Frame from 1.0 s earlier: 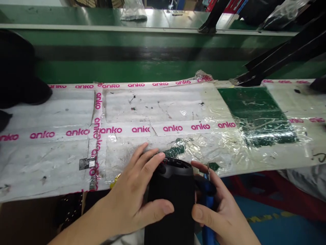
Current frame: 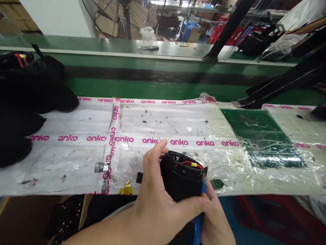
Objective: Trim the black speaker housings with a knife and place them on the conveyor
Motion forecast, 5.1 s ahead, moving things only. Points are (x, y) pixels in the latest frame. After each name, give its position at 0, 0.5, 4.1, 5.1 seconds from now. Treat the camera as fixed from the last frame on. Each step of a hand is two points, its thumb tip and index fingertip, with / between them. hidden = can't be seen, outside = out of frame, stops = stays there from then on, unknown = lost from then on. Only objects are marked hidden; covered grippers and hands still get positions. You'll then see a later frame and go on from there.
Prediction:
black cylindrical speaker housing: (181, 194) (179, 197) (171, 183) (112, 77)
left hand: (204, 197)/(164, 143) (195, 197)/(166, 141) (170, 204)/(153, 151) (96, 67)/(85, 52)

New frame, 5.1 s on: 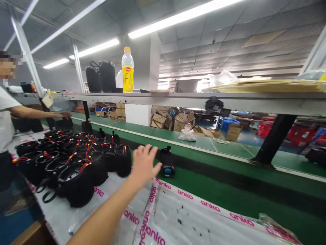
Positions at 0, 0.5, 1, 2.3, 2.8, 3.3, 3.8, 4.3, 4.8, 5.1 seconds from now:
black cylindrical speaker housing: (123, 161) (134, 173) outside outside outside outside outside outside outside outside
left hand: (157, 158)/(154, 149) (141, 175)/(139, 152) outside outside outside outside outside outside outside outside

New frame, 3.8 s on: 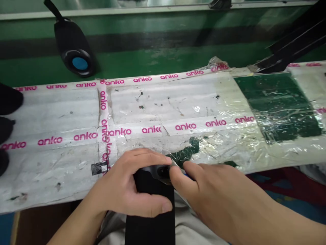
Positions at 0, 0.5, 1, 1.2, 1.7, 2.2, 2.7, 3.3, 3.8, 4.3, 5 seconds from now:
black cylindrical speaker housing: (151, 206) (150, 207) (149, 206) (150, 204) (147, 207) (132, 213) (135, 213) (140, 205) (142, 200) (125, 210) (141, 222)
blue utility knife: (187, 184) (181, 191) (171, 187) (181, 180) (172, 184) (171, 193) (161, 193) (161, 191) (166, 185) (182, 179) (176, 200)
left hand: (175, 213)/(178, 165) (167, 221)/(174, 165) (165, 222)/(173, 164) (168, 221)/(173, 161) (159, 202)/(168, 164) (133, 215)/(144, 169) (138, 209)/(152, 171) (159, 203)/(158, 173) (160, 185)/(155, 170) (124, 199)/(128, 166) (163, 226)/(153, 181)
right hand: (191, 188)/(169, 173) (201, 188)/(177, 180) (192, 187)/(170, 179) (200, 194)/(172, 177) (184, 186)/(174, 185) (177, 191)/(160, 176) (182, 195)/(156, 180) (177, 188)/(163, 179) (187, 190)/(167, 189) (180, 179)/(173, 180) (185, 195)/(171, 183)

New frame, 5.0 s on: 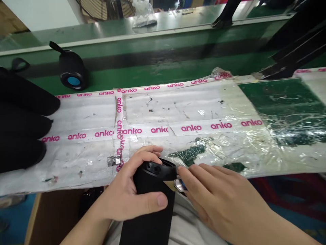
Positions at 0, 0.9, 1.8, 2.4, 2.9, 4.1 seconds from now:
black cylindrical speaker housing: (150, 204) (156, 195) (166, 194) (167, 190) (171, 187) (169, 192)
blue utility knife: (181, 186) (181, 184) (198, 185) (184, 179) (183, 175) (184, 175)
left hand: (170, 204)/(161, 166) (176, 199)/(172, 164) (176, 185)/(178, 164) (178, 183)/(179, 163) (178, 177)/(181, 156) (177, 177)/(179, 158)
right hand: (190, 182)/(177, 172) (200, 185)/(180, 172) (205, 180)/(191, 173) (200, 179)/(184, 170) (207, 188)/(191, 179) (206, 176)/(189, 172)

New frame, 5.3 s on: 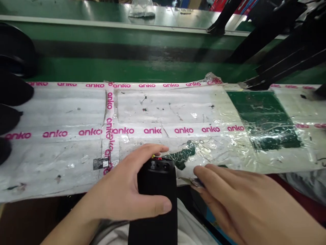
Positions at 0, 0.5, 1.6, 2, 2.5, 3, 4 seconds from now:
black cylindrical speaker housing: (155, 201) (165, 205) (172, 209) (173, 209) (176, 206) (176, 204) (152, 204)
blue utility knife: (198, 182) (184, 185) (186, 176) (190, 183) (190, 182) (189, 181) (206, 185)
left hand: (167, 203)/(170, 156) (178, 209)/(179, 167) (183, 196)/(187, 176) (195, 200)/(189, 173) (195, 200)/(188, 171) (195, 198)/(189, 169) (149, 197)/(157, 162)
right hand: (206, 182)/(192, 180) (206, 185)/(189, 181) (201, 176)/(203, 185) (206, 182)/(200, 188) (206, 183)/(198, 185) (216, 192)/(200, 189) (187, 183)/(184, 174)

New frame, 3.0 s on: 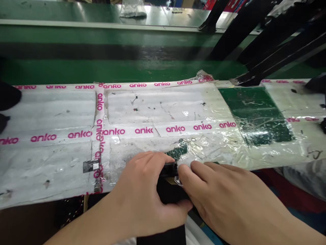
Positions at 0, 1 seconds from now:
black cylindrical speaker housing: (164, 204) (138, 205)
blue utility knife: (178, 180) (192, 183)
left hand: (183, 197)/(177, 168) (137, 198)/(143, 162)
right hand: (203, 190)/(188, 187) (173, 182)/(173, 173)

